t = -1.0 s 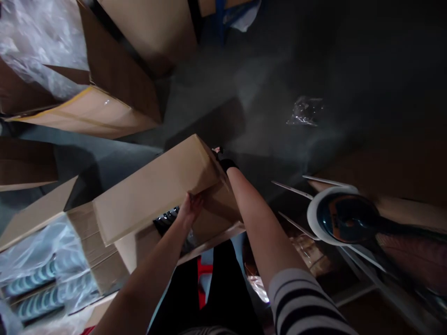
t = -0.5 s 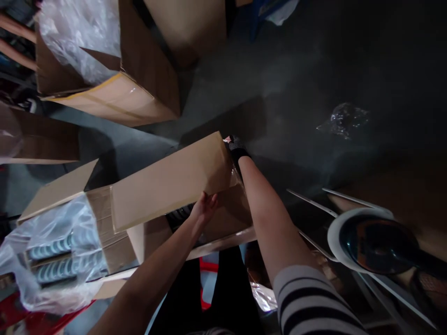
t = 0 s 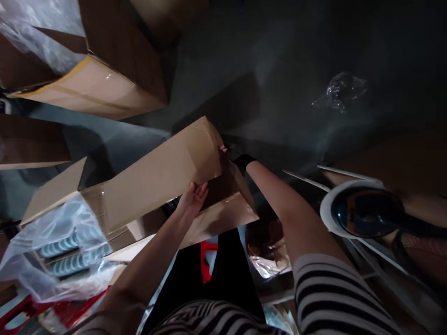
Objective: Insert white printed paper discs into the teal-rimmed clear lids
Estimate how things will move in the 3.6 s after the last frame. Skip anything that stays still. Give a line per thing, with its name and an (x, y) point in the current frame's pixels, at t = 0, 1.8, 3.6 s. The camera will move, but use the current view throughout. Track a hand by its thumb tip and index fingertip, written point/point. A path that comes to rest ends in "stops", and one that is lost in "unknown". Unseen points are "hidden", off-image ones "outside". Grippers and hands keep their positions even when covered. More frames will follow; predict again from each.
brown cardboard box with dark lids: (180, 191) (163, 187) (166, 186)
left hand: (192, 182)/(194, 182) (175, 193)/(173, 187) (145, 258)/(142, 265)
right hand: (223, 150)/(221, 152) (239, 186)/(246, 196) (193, 201)/(195, 197)

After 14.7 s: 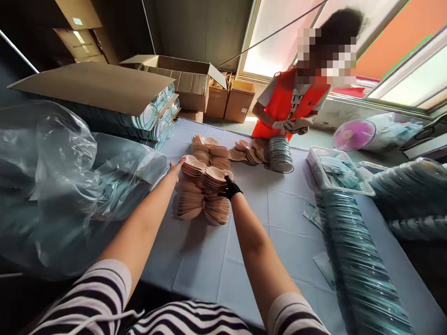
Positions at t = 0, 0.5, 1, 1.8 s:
stack of brown paper cutouts: (206, 173) (201, 174) (196, 244) (188, 239)
left hand: (183, 158)/(171, 162) (193, 173)/(204, 175) unknown

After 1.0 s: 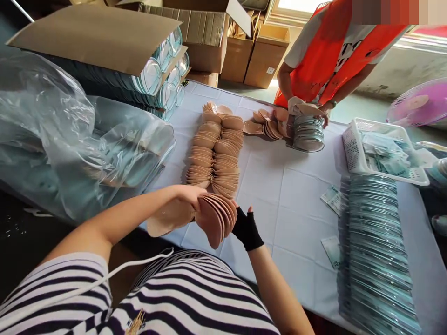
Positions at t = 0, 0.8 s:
right hand: (248, 206)/(228, 204) (213, 223)/(213, 201)

